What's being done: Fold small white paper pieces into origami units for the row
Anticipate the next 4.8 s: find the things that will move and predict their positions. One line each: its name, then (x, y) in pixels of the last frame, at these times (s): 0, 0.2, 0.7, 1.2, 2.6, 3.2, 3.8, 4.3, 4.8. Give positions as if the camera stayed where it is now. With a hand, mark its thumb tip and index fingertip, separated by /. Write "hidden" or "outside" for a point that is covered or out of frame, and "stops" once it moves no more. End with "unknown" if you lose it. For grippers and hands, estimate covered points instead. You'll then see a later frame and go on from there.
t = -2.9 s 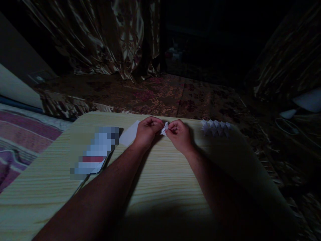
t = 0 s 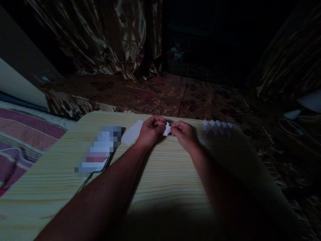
left hand: (166, 126)/(164, 121) (168, 126)/(167, 123) (170, 129)/(168, 130) (169, 129)/(167, 130) (168, 127)/(166, 122) (169, 127)/(164, 124) (166, 125)/(163, 126) (161, 121)/(161, 125) (162, 123)/(159, 127)
right hand: (171, 128)/(172, 129) (172, 128)/(172, 129) (171, 130)/(171, 131) (170, 131)/(171, 132) (170, 131)/(169, 128) (170, 129)/(172, 126) (169, 129)/(172, 126) (168, 131)/(171, 127) (166, 134)/(168, 130)

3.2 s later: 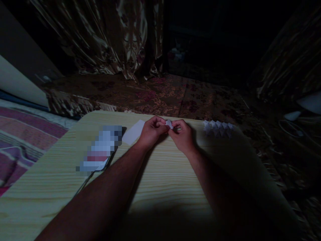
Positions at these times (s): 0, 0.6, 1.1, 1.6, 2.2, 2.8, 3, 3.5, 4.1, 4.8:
folded white origami unit: (169, 125) (170, 124) (167, 126) (165, 129) (166, 127) (169, 125) (169, 124) (176, 122) (187, 120) (240, 131)
left hand: (169, 127)/(165, 124) (167, 125)/(164, 126) (161, 121)/(162, 125) (163, 123)/(160, 127) (162, 123)/(159, 126) (166, 127)/(164, 129) (165, 126)/(163, 128) (168, 127)/(169, 127) (174, 135)/(176, 132) (176, 135)/(176, 131)
right hand: (171, 129)/(173, 126) (170, 129)/(173, 126) (169, 131)/(171, 128) (167, 134)/(169, 130) (167, 132)/(170, 129) (170, 129)/(173, 126) (170, 129)/(173, 126) (175, 126)/(179, 124) (190, 125)/(193, 121) (239, 136)/(243, 133)

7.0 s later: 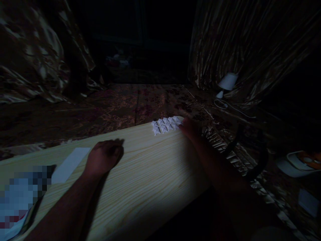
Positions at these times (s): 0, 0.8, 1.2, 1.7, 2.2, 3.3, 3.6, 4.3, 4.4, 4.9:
small white paper sheet: (70, 165) (70, 165) (70, 165) (70, 165) (70, 165) (84, 158) (80, 159) (71, 158) (67, 157) (80, 159)
left hand: (121, 149)/(120, 146) (121, 149)/(122, 147) (117, 154)/(122, 149) (89, 161)/(86, 158) (89, 161)/(77, 158) (91, 161)/(80, 159) (91, 161)/(79, 154) (70, 160)/(70, 157) (66, 159)/(66, 157) (82, 151)/(84, 154)
right hand: (181, 125)/(182, 123) (158, 145)/(158, 142) (135, 150)/(135, 150) (121, 145)/(121, 146) (122, 145)/(122, 146) (119, 147)/(120, 148) (120, 147)/(120, 148) (120, 147)/(120, 148) (120, 147)/(120, 148) (120, 141)/(122, 147)

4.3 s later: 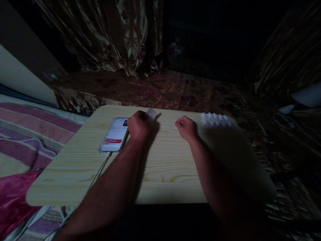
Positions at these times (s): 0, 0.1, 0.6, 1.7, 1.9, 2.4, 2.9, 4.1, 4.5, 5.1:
small white paper sheet: (152, 116) (150, 114) (159, 119) (168, 119) (168, 119) (169, 118) (169, 120) (169, 122) (169, 123) (168, 120)
left hand: (147, 117)/(146, 115) (145, 116)/(144, 114) (156, 114)/(155, 117) (167, 116)/(166, 110) (167, 115)/(166, 109) (160, 111)/(164, 109) (167, 117)/(168, 111) unknown
right hand: (178, 122)/(177, 123) (178, 122)/(177, 123) (182, 117)/(179, 123) (173, 119)/(175, 121) (173, 118)/(175, 119) (173, 118)/(177, 120) (173, 119)/(175, 121) (174, 115)/(174, 118) (170, 119)/(171, 118) (172, 118)/(173, 116)

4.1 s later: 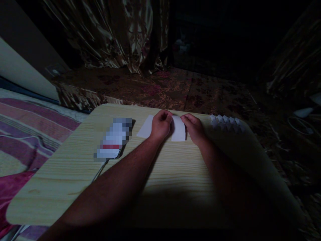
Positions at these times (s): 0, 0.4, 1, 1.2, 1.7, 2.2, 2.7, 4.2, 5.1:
right hand: (182, 117)/(181, 120) (177, 123)/(178, 121) (179, 121)/(180, 119) (182, 118)/(182, 117) (181, 119)/(182, 118) (180, 124)/(179, 120) (181, 119)/(179, 121) (183, 122)/(184, 117) (185, 119)/(186, 119)

